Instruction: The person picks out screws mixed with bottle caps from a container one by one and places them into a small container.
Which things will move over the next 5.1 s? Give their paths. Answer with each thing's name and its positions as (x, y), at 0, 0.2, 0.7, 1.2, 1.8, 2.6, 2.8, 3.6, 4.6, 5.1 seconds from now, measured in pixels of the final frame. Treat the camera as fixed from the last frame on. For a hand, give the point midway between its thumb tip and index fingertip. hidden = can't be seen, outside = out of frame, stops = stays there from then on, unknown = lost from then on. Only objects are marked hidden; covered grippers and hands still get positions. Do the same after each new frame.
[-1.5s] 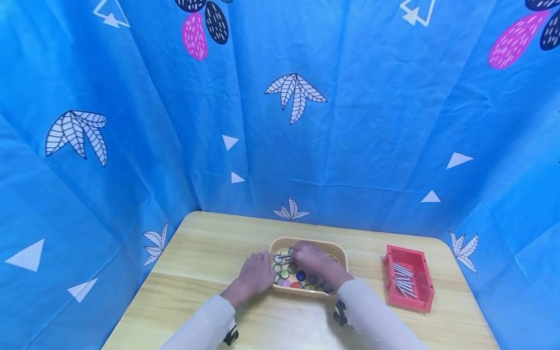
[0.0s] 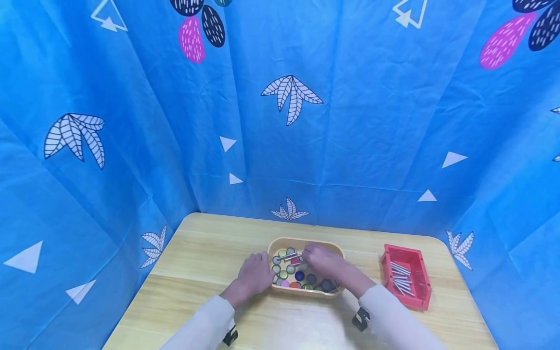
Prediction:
long silver screw: (298, 263) (304, 264) (322, 263) (348, 259) (374, 261) (393, 267) (398, 268) stops
right hand: (304, 264) (308, 263) (328, 263) (354, 262) (379, 268) (401, 275) (403, 278) (407, 275) (401, 278) (401, 279)

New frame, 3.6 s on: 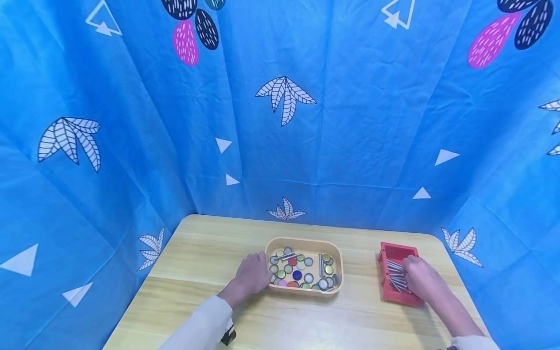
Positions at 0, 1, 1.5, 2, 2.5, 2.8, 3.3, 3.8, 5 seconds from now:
right hand: (403, 272) (397, 276) (397, 277) (395, 263) (374, 258) (355, 245) (326, 243) (306, 251) (290, 257)

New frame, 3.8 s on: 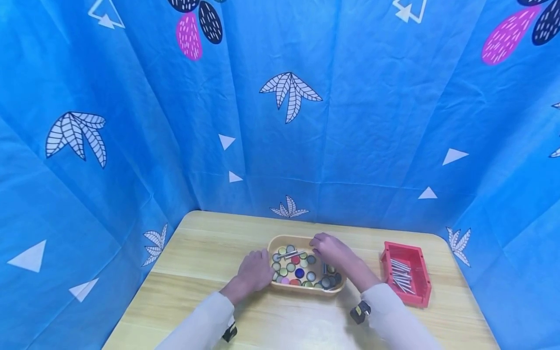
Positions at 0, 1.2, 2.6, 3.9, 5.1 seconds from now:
long silver screw: (292, 255) (293, 255) (306, 260) (354, 260) (400, 264)
right hand: (309, 249) (293, 255) (310, 261) (358, 263) (404, 271)

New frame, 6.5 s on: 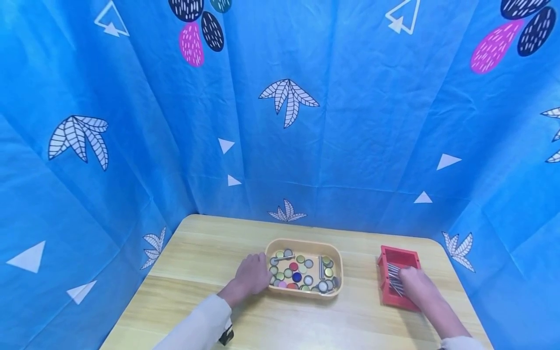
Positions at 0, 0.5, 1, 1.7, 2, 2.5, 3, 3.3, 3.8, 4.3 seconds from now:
right hand: (402, 282) (398, 284) (396, 272) (372, 256) (354, 248) (326, 247) (304, 251) (295, 254) (288, 257) (285, 259)

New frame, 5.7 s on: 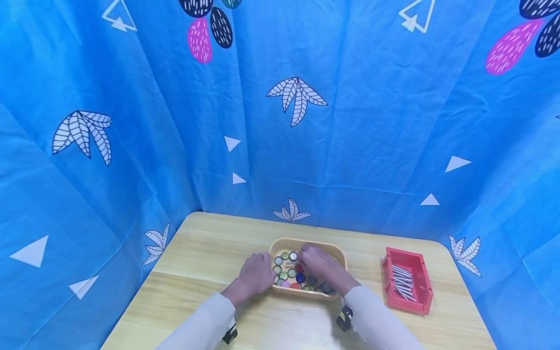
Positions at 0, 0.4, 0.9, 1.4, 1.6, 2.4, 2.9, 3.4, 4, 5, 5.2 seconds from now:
long silver screw: (296, 263) (299, 264) (308, 264) (322, 265) (329, 266) (350, 265) (372, 267) (390, 270) (400, 273) stops
right hand: (299, 267) (305, 267) (314, 267) (329, 268) (335, 268) (357, 270) (377, 274) (394, 277) (406, 280) stops

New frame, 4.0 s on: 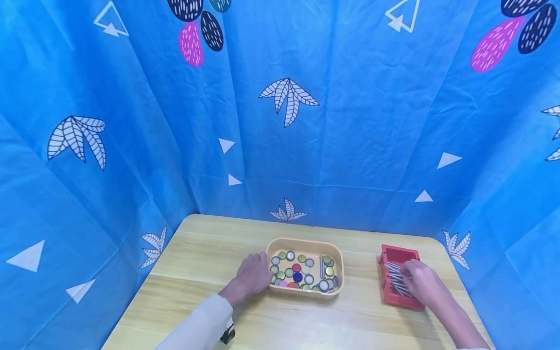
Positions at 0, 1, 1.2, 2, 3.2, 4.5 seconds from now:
right hand: (400, 276) (404, 277) (402, 277) (399, 282) (382, 271) (331, 260)

